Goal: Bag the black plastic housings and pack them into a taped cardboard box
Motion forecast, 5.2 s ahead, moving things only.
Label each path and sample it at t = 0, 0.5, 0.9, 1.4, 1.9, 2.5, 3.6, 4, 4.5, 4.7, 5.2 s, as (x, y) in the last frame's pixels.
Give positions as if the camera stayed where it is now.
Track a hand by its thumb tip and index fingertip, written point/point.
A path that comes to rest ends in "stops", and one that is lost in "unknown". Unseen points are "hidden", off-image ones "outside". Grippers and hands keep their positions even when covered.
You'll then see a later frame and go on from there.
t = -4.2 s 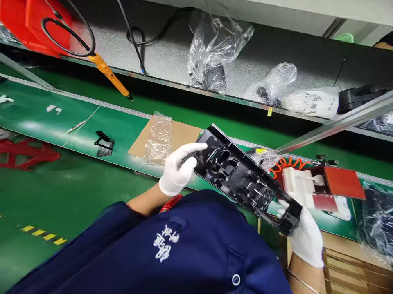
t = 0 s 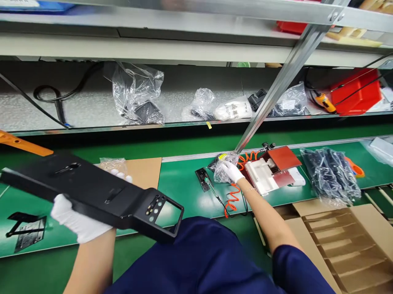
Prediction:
long black plastic housing: (101, 194) (125, 192) (141, 190) (158, 188) (168, 188) (171, 189) (163, 191) (157, 192) (197, 197) (243, 209) (282, 211)

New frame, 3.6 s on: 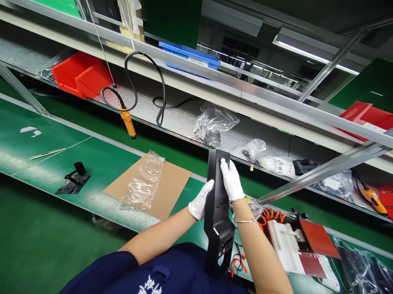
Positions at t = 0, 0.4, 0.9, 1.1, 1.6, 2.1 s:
long black plastic housing: (219, 211) (214, 210) (224, 233) (260, 275) outside outside
left hand: (214, 180)/(224, 185) (205, 178)/(222, 182) (223, 182)/(235, 189) (244, 219)/(248, 223) (269, 267)/(268, 268) (269, 267)/(267, 267)
right hand: (224, 159)/(220, 158) (235, 172)/(232, 164) (243, 280)/(239, 273) outside outside outside

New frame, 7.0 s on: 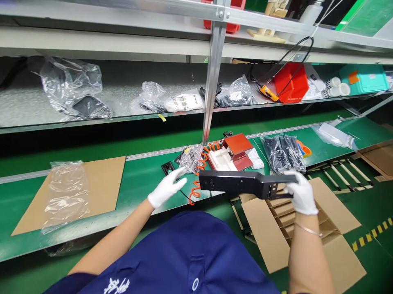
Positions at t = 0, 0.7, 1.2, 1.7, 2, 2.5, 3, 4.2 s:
long black plastic housing: (246, 184) (149, 126) (140, 128) (129, 118) (123, 122) (134, 123) (119, 124) (153, 150)
left hand: (191, 182)/(191, 175) (149, 146)/(149, 145) (141, 145)/(140, 144) (140, 140)/(135, 141) (123, 139)/(123, 138) (128, 145)/(129, 144) (116, 144)/(115, 142) unknown
right hand: (285, 184)/(284, 174) (170, 175)/(184, 151) (183, 164)/(184, 152) (161, 170)/(174, 161) (188, 163)/(193, 149) (161, 165)/(176, 149) (166, 172)/(168, 164) (165, 198)/(172, 197)

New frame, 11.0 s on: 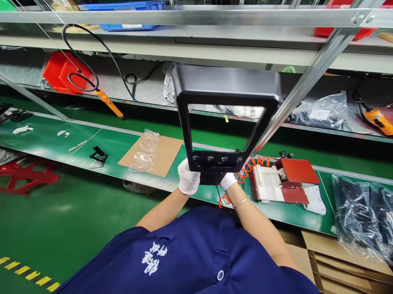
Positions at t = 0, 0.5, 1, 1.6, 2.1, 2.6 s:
long black plastic housing: (218, 151) hidden hidden (188, 148) (195, 158) (223, 176)

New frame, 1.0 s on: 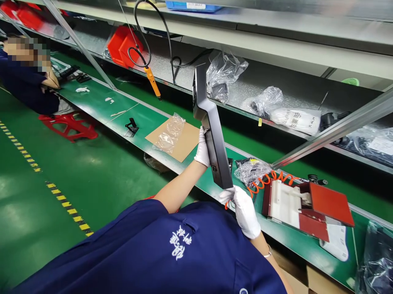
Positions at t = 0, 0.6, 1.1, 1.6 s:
long black plastic housing: hidden (217, 143) (223, 155) (249, 183)
right hand: (235, 189)/(221, 192) (239, 187)/(228, 195) (293, 193)/(275, 192) (306, 200)/(310, 193)

